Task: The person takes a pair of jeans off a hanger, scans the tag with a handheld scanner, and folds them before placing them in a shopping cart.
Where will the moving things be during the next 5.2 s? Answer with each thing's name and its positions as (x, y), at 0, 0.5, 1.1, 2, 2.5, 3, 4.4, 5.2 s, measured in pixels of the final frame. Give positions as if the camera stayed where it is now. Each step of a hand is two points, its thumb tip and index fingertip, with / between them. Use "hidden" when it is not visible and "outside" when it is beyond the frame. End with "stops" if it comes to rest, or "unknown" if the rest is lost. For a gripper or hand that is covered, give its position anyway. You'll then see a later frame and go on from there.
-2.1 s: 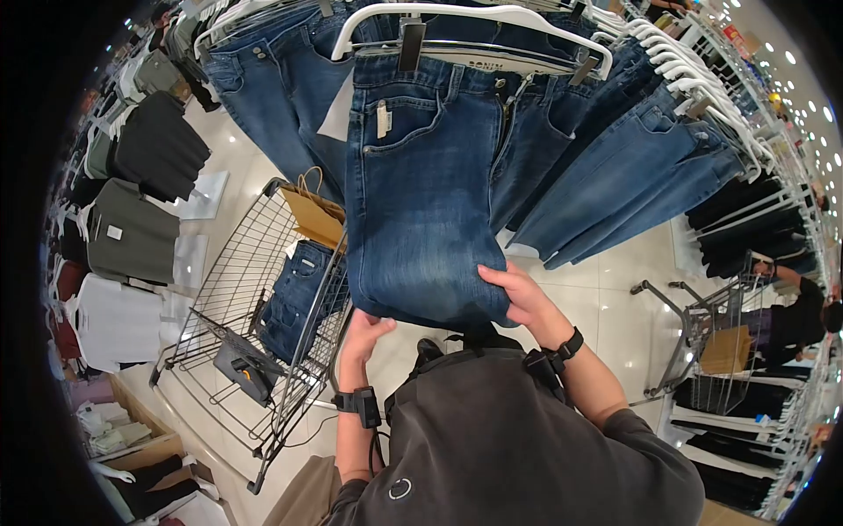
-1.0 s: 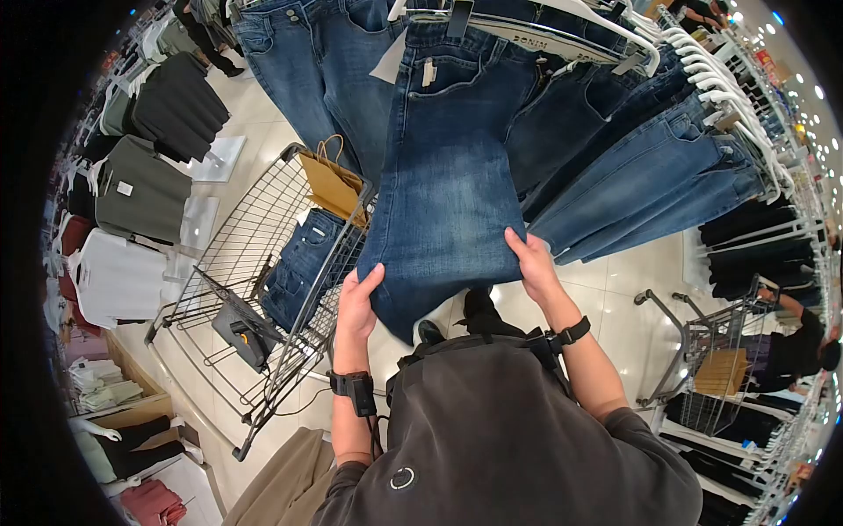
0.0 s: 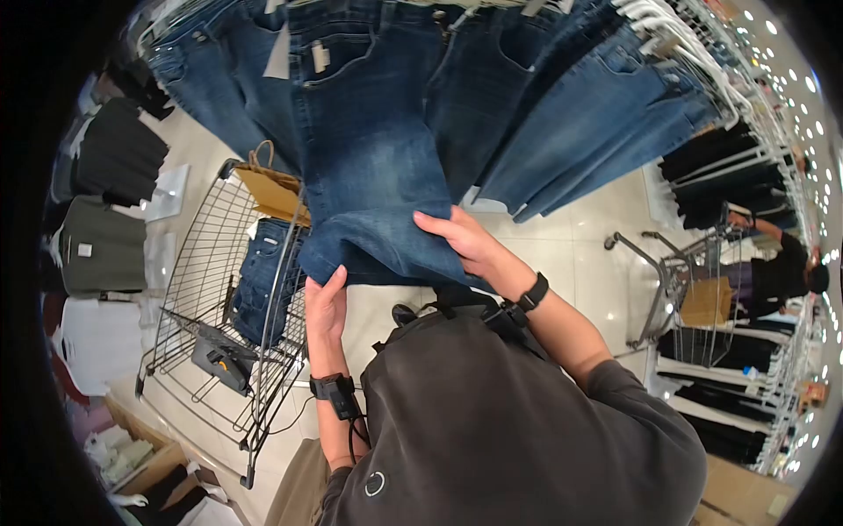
dark blue jeans on a white hanger: (375, 151) (372, 146) (367, 151) (356, 150) (363, 145) (368, 142) (377, 153) (407, 178)
left hand: (342, 268)/(332, 243) (359, 265)/(360, 248) (326, 257)/(339, 240) (336, 263)/(328, 236) (290, 265)/(330, 237) (385, 268)/(386, 255) (355, 299)/(353, 284) (397, 341)/(402, 336)
right hand: (417, 213)/(404, 213) (446, 181)/(420, 185) (415, 249)/(413, 225) (450, 249)/(414, 231) (430, 240)/(411, 211) (447, 196)/(419, 192) (460, 256)/(455, 254) (509, 263)/(496, 268)

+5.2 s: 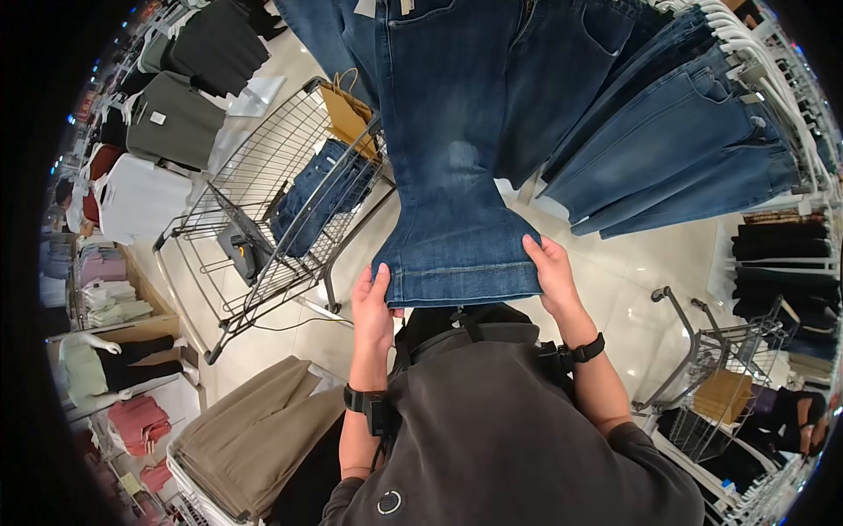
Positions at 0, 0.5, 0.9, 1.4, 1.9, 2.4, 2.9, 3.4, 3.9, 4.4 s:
dark blue jeans on a white hanger: (450, 118) (455, 115) (446, 110) (440, 113) (447, 100) (454, 104) (450, 101) (448, 100) (450, 103) (446, 111)
left hand: (384, 267)/(392, 266) (388, 278)/(394, 274) (370, 268)/(378, 273) (371, 243)/(391, 258) (424, 248)/(426, 247) (421, 246)/(422, 270) (420, 255)/(432, 255) (402, 248)/(411, 240) (399, 241)/(407, 226) (373, 242)/(387, 229)
right hand: (527, 239)/(513, 241) (516, 255)/(510, 260) (500, 246)/(497, 263) (497, 253)/(501, 256) (448, 259)/(433, 233) (446, 229)/(442, 240) (451, 216)/(439, 221) (440, 244)/(452, 220) (471, 217)/(465, 226) (505, 203)/(482, 204)

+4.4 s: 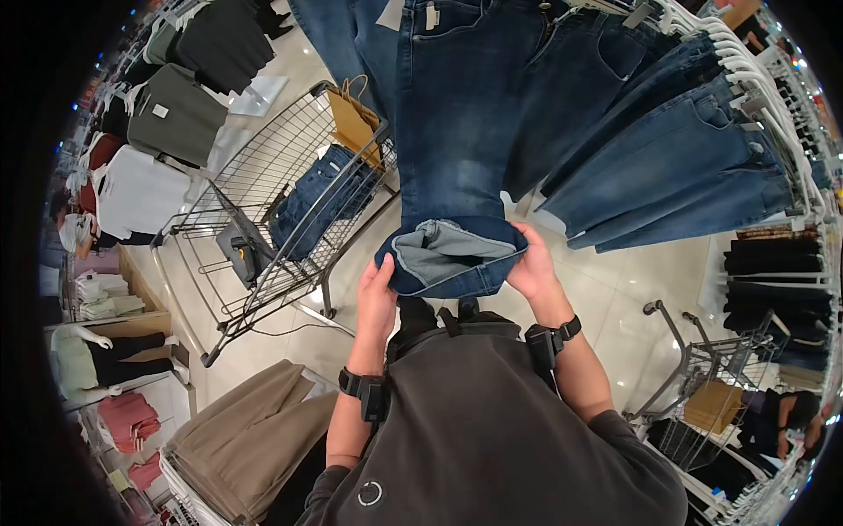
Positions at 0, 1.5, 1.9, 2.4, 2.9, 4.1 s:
dark blue jeans on a white hanger: (464, 129) (470, 133) (469, 131) (468, 127) (469, 121) (478, 113)
left hand: (387, 254)/(400, 242) (389, 261)/(398, 244) (378, 252)/(415, 245) (398, 255)/(391, 268) (382, 247)/(380, 256) (400, 247)/(401, 241)
right hand: (515, 221)/(492, 220) (514, 235)/(492, 233) (510, 246)/(500, 240) (512, 249)/(510, 240) (518, 248)/(509, 222) (481, 230)/(480, 199)

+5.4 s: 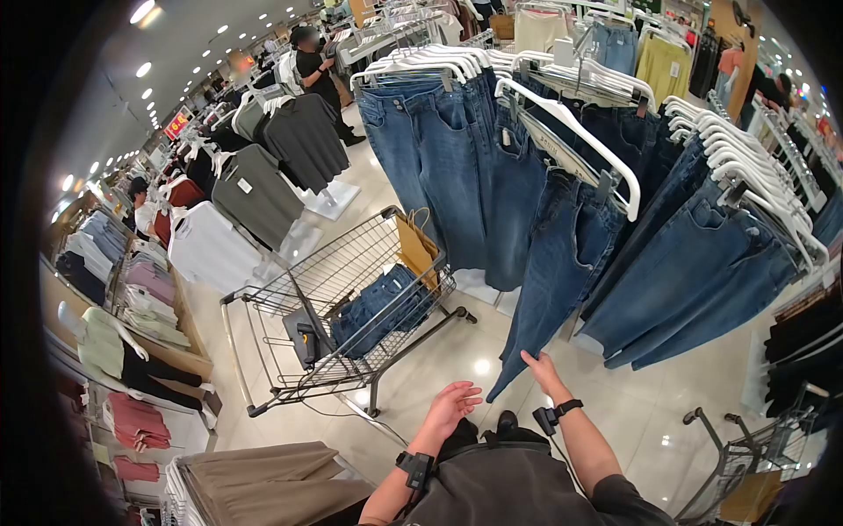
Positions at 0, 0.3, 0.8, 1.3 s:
dark blue jeans on a white hanger: (560, 256) (560, 271) (547, 305) (502, 344)
left hand: (465, 389)/(471, 385) (461, 398)/(468, 393) (444, 433)/(452, 429) (448, 438)/(447, 420)
right hand: (522, 354)/(522, 350) (526, 373)/(516, 372) (488, 428)/(494, 421) (499, 444)/(481, 429)

